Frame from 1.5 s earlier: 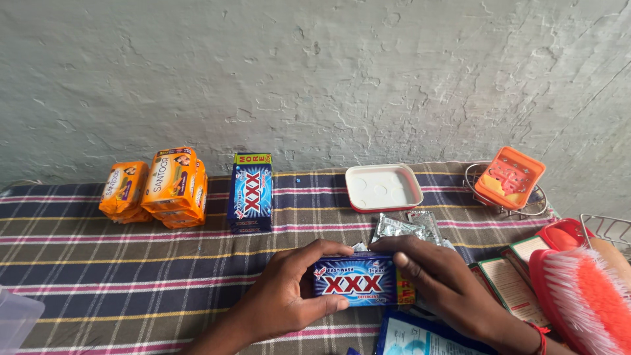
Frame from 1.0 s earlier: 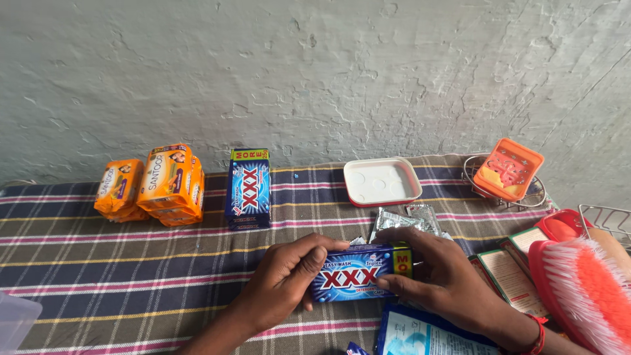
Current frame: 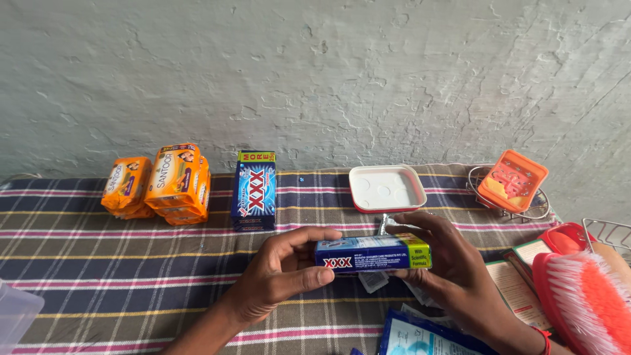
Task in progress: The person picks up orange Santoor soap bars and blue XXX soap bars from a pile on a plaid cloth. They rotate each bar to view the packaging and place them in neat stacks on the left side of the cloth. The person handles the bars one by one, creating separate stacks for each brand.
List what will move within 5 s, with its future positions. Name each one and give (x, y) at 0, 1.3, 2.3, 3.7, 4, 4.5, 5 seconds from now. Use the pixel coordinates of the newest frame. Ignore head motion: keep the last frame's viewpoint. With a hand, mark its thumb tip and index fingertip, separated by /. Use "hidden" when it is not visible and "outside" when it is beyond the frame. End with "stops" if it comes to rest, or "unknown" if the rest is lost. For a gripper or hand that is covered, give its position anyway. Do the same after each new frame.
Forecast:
blue XXX soap bar: (373, 254) (364, 270) (372, 249) (353, 239) (308, 202) (233, 168) (244, 172)
left hand: (327, 275)/(340, 241) (319, 285)/(343, 238) (338, 269)/(346, 232) (323, 253)/(330, 264) (280, 214)/(289, 230) (218, 181)/(218, 190) (234, 191)/(226, 181)
right hand: (402, 272)/(402, 217) (384, 296)/(382, 244) (399, 270)/(397, 216) (359, 292)/(387, 197) (309, 264)/(330, 161) (250, 219)/(226, 131) (261, 221)/(241, 145)

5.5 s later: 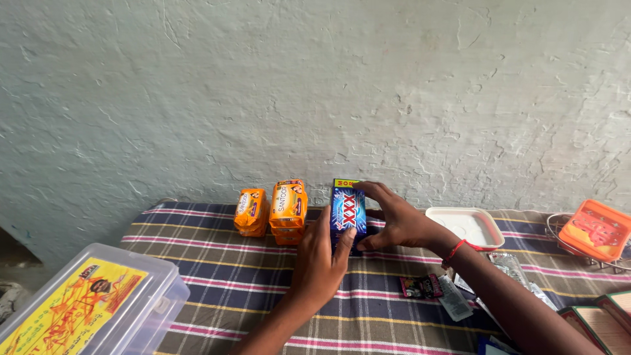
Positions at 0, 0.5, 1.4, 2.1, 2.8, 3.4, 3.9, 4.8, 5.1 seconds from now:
blue XXX soap bar: outside outside outside outside outside outside (434, 324) stops
left hand: (353, 230)/(332, 204) (360, 239)/(339, 210) (355, 240)/(336, 213) (360, 252)/(324, 212) outside/(446, 308) (419, 306)/(432, 330) (440, 334)/(428, 304) outside/(434, 298) (443, 352)/(436, 298)
right hand: (361, 248)/(351, 184) (357, 262)/(351, 187) (353, 267)/(353, 186) (417, 302)/(398, 230) outside outside/(468, 353) (497, 290)/(467, 293) outside/(456, 282) outside/(457, 279)

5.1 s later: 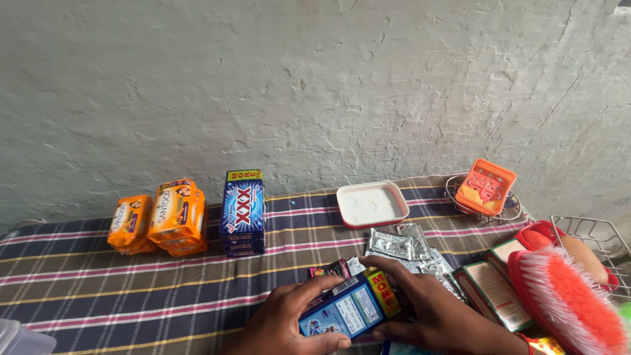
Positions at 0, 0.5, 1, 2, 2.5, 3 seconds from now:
blue XXX soap bar: (348, 309) (349, 306) (349, 308) (348, 313) (353, 298) (356, 288)
left hand: (345, 343)/(342, 282) (345, 340)/(341, 283) (347, 345)/(343, 283) (327, 300)/(338, 286) (345, 351)/(342, 285) (328, 325)/(334, 280)
right hand: (379, 334)/(361, 259) (379, 329)/(359, 259) (382, 331)/(360, 259) (386, 307)/(369, 278) (395, 308)/(379, 272) (399, 283)/(389, 250)

